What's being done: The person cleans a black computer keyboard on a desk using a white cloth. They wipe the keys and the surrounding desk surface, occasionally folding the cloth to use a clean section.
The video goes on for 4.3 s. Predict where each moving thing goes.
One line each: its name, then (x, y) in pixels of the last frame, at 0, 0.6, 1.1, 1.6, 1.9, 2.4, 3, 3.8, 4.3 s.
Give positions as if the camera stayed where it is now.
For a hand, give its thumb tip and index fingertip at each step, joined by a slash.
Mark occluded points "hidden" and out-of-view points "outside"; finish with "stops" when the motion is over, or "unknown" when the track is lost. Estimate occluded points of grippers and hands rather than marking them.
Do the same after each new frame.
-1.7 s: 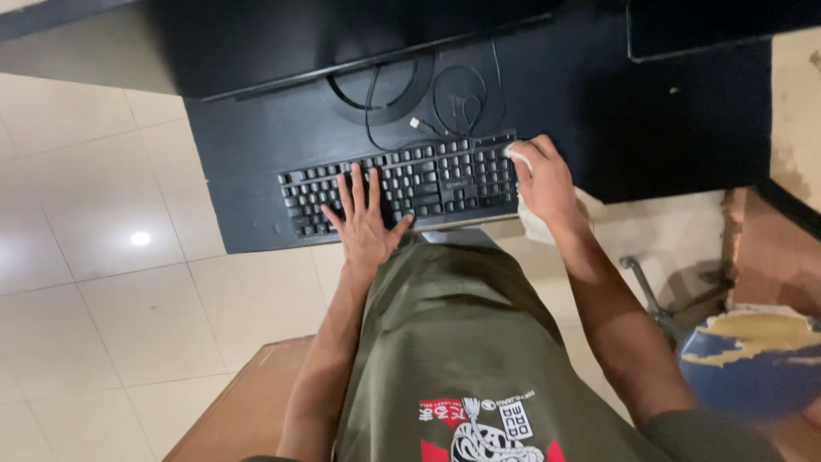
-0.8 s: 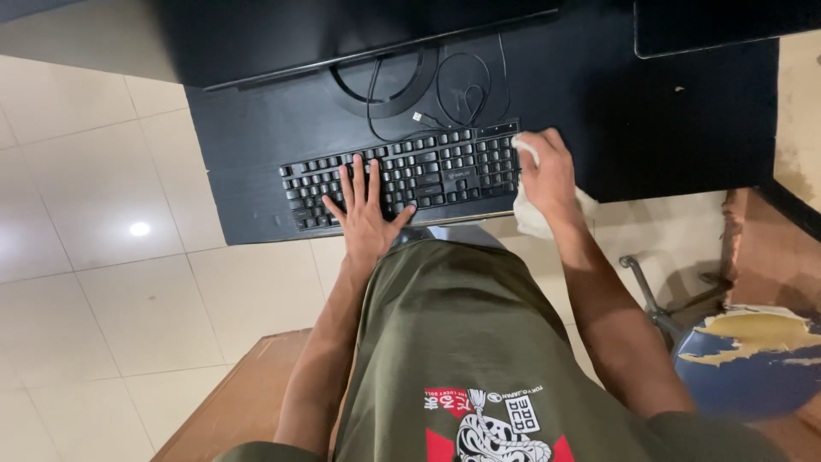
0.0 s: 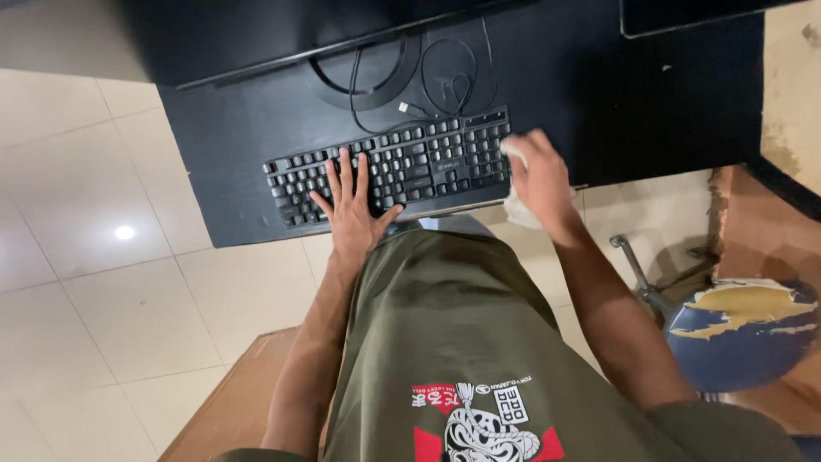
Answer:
white cloth: (516, 193) (513, 180) (513, 189) (507, 185) (502, 179) (500, 184) (475, 188) (500, 180) (502, 180)
right hand: (514, 156)/(506, 143) (513, 183)/(508, 171) (513, 168)/(507, 157) (508, 185)/(502, 173) (504, 182)/(499, 172) (499, 182)/(495, 171) (475, 188)/(468, 178) (499, 179)/(493, 169) (504, 180)/(499, 171)

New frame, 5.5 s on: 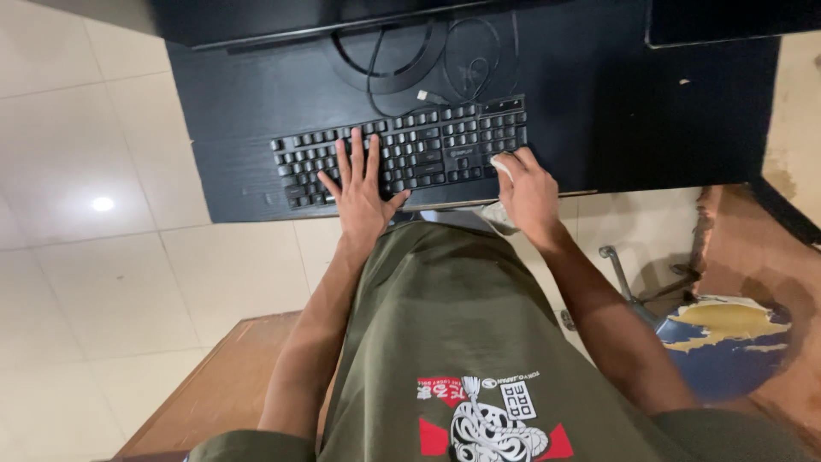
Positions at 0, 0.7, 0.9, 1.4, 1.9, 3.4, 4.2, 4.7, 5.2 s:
white cloth: (499, 199) (502, 207) (498, 206) (499, 204) (491, 198) (500, 185) (499, 195) (511, 193) (518, 203)
right hand: (498, 169)/(495, 160) (512, 153)/(510, 142) (499, 156)/(495, 146) (501, 156)/(498, 147) (503, 175)/(511, 137) (518, 158)/(521, 111) (521, 174)/(517, 125) (531, 170)/(535, 127) (524, 203)/(521, 163)

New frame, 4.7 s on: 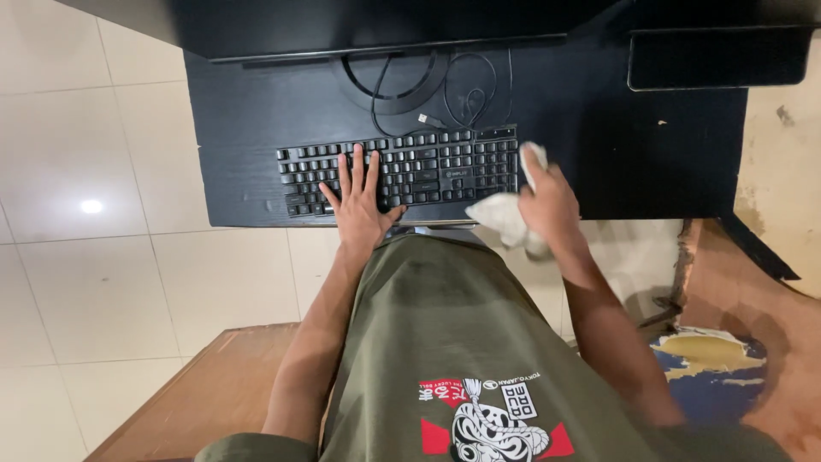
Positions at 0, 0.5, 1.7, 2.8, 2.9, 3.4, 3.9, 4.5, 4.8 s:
white cloth: (507, 212) (512, 222) (484, 224) (478, 210) (493, 209) (466, 207) (479, 207) (477, 213) (469, 210)
right hand: (526, 191)/(530, 151) (518, 222)/(517, 184) (498, 225)/(495, 187) (491, 214)/(496, 173) (491, 231)/(496, 189) (482, 188)/(493, 142) (492, 184)/(500, 146) (489, 199)/(494, 159) (481, 206)/(489, 161)

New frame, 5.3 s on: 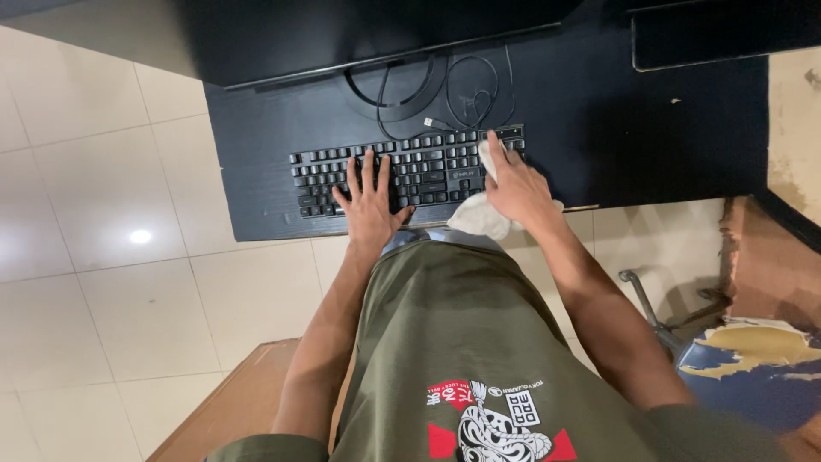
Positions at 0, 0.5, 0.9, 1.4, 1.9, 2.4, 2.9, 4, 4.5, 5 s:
white cloth: (480, 209) (489, 197) (462, 207) (471, 214) (458, 212) (474, 225) (454, 210) (462, 217) (466, 224) (469, 225)
left hand: (412, 212)/(384, 156) (411, 209)/(379, 153) (412, 212)/(382, 159) (410, 215)/(383, 161) (425, 218)/(400, 154) (432, 216)/(425, 155) stops
right hand: (491, 185)/(498, 134) (485, 219)/(497, 179) (470, 169)/(472, 130) (480, 204)/(485, 183) (471, 192)/(478, 147) (480, 249)/(485, 204) (464, 205)/(478, 161) (464, 248)/(463, 199) (476, 242)/(464, 208) (465, 248)/(485, 204)

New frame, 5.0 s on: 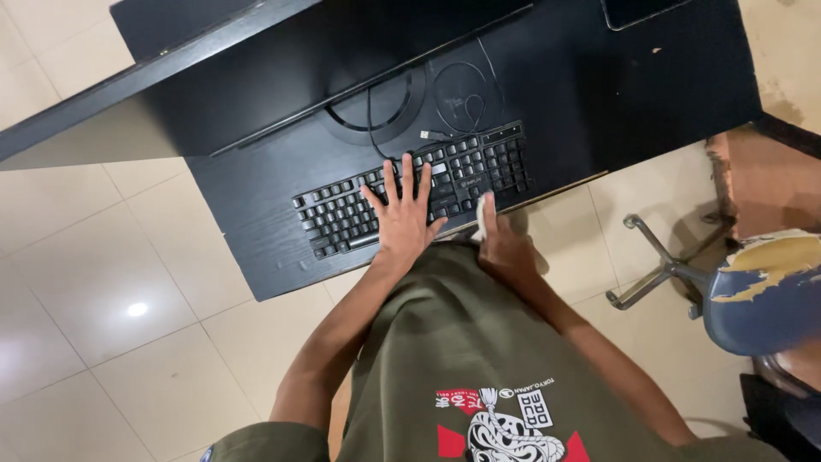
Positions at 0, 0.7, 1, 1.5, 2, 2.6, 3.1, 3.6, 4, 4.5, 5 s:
white cloth: (482, 218) (475, 226) (469, 217) (473, 201) (467, 201) (482, 242) (493, 214) (478, 203) (481, 217) (503, 201) (461, 182)
black wired keyboard: (412, 191) (411, 194) (407, 192) (408, 198) (407, 199) (406, 201) (431, 197) (427, 191) (431, 192) (420, 182) (418, 177)
left hand: (444, 222)/(425, 165) (444, 222)/(425, 164) (443, 223)/(425, 165) (442, 224)/(424, 168) (441, 227)/(425, 169) (442, 222)/(423, 166) (447, 227)/(420, 166) (444, 225)/(417, 165) (445, 226)/(422, 164) (440, 216)/(402, 160) (440, 217)/(397, 158)
right hand: (483, 242)/(493, 194) (491, 239)/(481, 204) (477, 240)/(474, 201) (479, 161)/(472, 127) (475, 218)/(474, 175) (493, 256)/(498, 231) (479, 178)/(475, 143) (488, 228)/(482, 183) (495, 238)/(485, 202) (511, 196)/(518, 155) (461, 210)/(470, 170)

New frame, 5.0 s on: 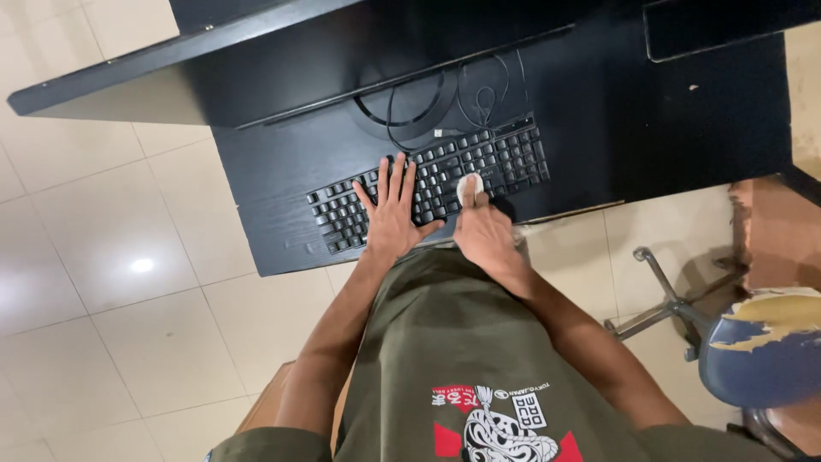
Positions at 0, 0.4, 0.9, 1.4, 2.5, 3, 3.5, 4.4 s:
white cloth: (468, 194) (481, 189) (480, 231) (469, 214) (471, 226) (461, 210) (465, 216) (462, 235)
right hand: (465, 221)/(478, 183) (480, 216)/(486, 174) (487, 251)/(485, 218) (475, 188)/(473, 151) (479, 240)/(475, 199) (466, 207)/(468, 164) (471, 222)/(466, 184) (471, 248)/(456, 217)

